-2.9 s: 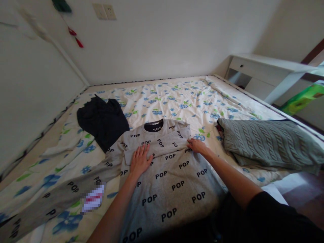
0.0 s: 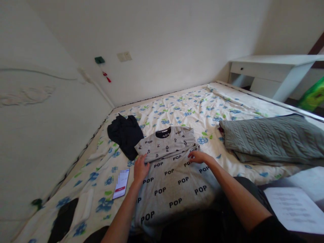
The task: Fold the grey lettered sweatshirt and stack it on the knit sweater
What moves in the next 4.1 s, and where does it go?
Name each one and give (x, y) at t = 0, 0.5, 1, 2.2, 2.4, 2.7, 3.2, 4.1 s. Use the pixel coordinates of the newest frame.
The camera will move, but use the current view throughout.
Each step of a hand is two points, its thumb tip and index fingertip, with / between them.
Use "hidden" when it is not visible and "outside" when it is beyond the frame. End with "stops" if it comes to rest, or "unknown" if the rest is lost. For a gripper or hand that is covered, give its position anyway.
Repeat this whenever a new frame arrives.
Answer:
left hand: (149, 162)/(148, 154) (146, 162)/(144, 161) (139, 159)/(136, 159) (143, 167)/(141, 168) (144, 166)/(142, 168) (144, 166)/(142, 168) (146, 166)/(143, 168) (142, 162)/(142, 160)
right hand: (190, 161)/(188, 159) (192, 141)/(194, 139) (190, 138)/(190, 138) (196, 143)/(195, 142) (195, 147)/(195, 142) (198, 146)/(199, 144) (201, 147)/(199, 145) (200, 146)/(200, 146)

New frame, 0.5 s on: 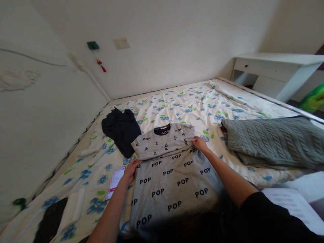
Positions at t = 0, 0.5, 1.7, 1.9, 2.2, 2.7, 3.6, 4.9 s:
left hand: (143, 161)/(141, 159) (136, 158)/(132, 157) (139, 166)/(137, 168) (141, 165)/(138, 167) (141, 165)/(139, 167) (143, 165)/(139, 167) (139, 161)/(139, 159) (136, 173)/(136, 169)
right hand: (192, 140)/(194, 138) (190, 136)/(191, 136) (196, 141)/(196, 141) (195, 146)/(195, 141) (198, 145)/(199, 143) (202, 147)/(199, 145) (200, 146)/(201, 145) (200, 147)/(201, 148)

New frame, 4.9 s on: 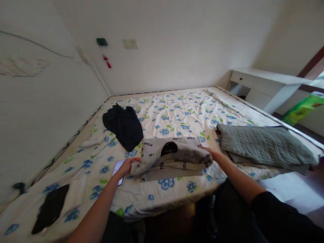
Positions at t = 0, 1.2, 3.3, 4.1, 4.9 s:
grey POP-lettered sweatshirt: (171, 159) (172, 157) (177, 171) stops
left hand: (138, 164)/(138, 161) (140, 164)/(139, 163) (147, 154)/(144, 149) (145, 148)/(144, 149) (158, 153)/(156, 148)
right hand: (198, 145)/(198, 146) (204, 157)/(204, 156) unknown

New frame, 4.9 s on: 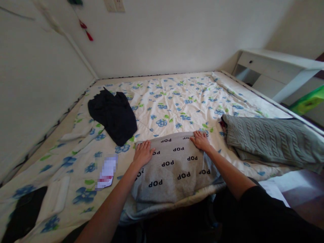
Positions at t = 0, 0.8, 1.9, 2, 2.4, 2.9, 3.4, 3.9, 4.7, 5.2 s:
left hand: (153, 149)/(151, 142) (158, 151)/(157, 143) (160, 183)/(158, 168) (159, 183)/(158, 169) (177, 202)/(178, 187) (168, 198)/(173, 196) (137, 167)/(132, 164) (135, 157)/(134, 157) (170, 193)/(170, 183) (169, 196)/(168, 196)
right hand: (191, 137)/(193, 132) (193, 140)/(196, 133) (218, 155)/(219, 154) (219, 156)/(219, 156) (208, 177)/(205, 172) (216, 178)/(211, 177) (211, 149)/(215, 144) (212, 143)/(213, 145) (205, 173)/(199, 169) (207, 178)/(206, 180)

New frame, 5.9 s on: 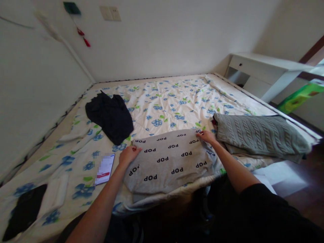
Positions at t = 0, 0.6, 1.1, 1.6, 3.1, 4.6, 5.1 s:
grey POP-lettered sweatshirt: (170, 161) (170, 162) (170, 161) (172, 161) (168, 158) (265, 132) (265, 132)
left hand: (140, 148)/(137, 151) (148, 147)/(145, 139) (151, 146)/(147, 140) (148, 147)/(144, 141) (136, 176)/(134, 171) (210, 146)/(205, 144) (140, 179)/(143, 171)
right hand: (197, 134)/(200, 135) (192, 132)/(194, 126) (187, 137)/(190, 132) (154, 145)/(155, 137) (199, 159)/(199, 156) unknown

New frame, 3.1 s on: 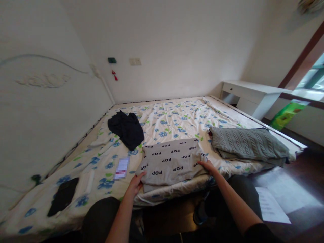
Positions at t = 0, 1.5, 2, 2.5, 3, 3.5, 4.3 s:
grey POP-lettered sweatshirt: (172, 162) (245, 137) stops
dark navy garment: (127, 129) (127, 129) (127, 129) (127, 129) (127, 126) (137, 111) (166, 164)
left hand: (147, 172)/(145, 169) (204, 148)/(200, 146) (150, 176)/(152, 172) (138, 156)/(139, 155) (133, 146)/(134, 145) (114, 86)/(117, 80) unknown

